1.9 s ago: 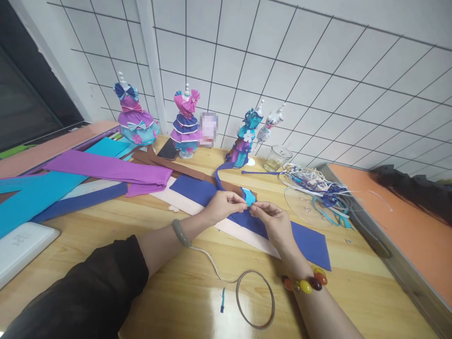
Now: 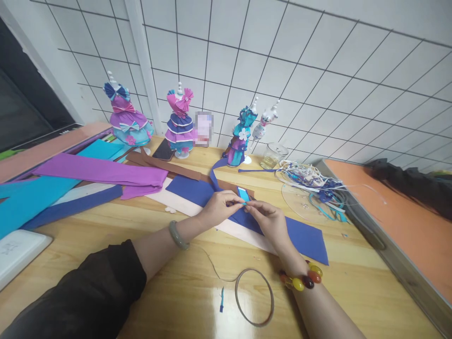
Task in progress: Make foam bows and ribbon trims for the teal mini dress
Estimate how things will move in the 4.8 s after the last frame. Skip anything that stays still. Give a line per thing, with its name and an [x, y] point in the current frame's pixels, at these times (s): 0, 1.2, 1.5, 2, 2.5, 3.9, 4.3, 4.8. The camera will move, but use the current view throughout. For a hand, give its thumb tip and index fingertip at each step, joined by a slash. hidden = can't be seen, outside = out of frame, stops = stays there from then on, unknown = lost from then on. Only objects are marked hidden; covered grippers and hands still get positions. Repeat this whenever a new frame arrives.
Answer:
left hand: [243, 205]/[248, 204] [244, 206]/[243, 205] [245, 207]/[243, 205] [243, 199]/[239, 192] [241, 203]/[238, 189] [241, 207]/[239, 185] [241, 204]/[239, 185] [243, 207]/[241, 188]
right hand: [248, 208]/[246, 204] [248, 208]/[248, 204] [249, 208]/[248, 205] [245, 211]/[243, 209] stops

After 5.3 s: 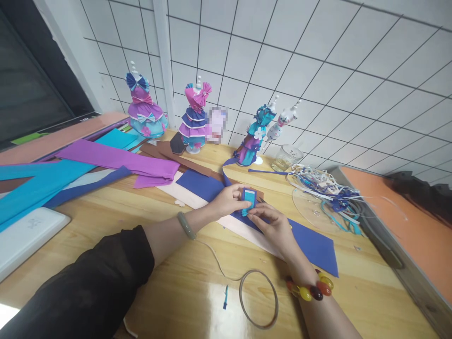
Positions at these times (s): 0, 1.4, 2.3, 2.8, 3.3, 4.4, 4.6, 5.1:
left hand: [254, 205]/[252, 189] [251, 207]/[252, 202] [251, 208]/[253, 197] [249, 206]/[253, 196] [252, 204]/[251, 200] [254, 204]/[253, 194] [255, 213]/[253, 201] [256, 212]/[254, 209]

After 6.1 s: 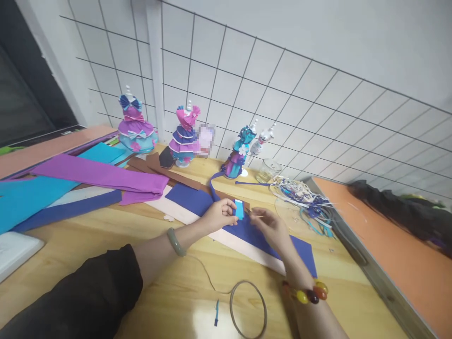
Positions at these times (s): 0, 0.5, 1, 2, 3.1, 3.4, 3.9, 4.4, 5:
left hand: [242, 220]/[236, 210] [240, 217]/[234, 207] [243, 220]/[238, 207] [243, 223]/[243, 219] [244, 221]/[241, 216] stops
right hand: [257, 217]/[256, 212] [287, 227]/[283, 229] [273, 213]/[273, 212] [245, 222]/[245, 215] [244, 221]/[243, 214] [245, 221]/[243, 215] stops

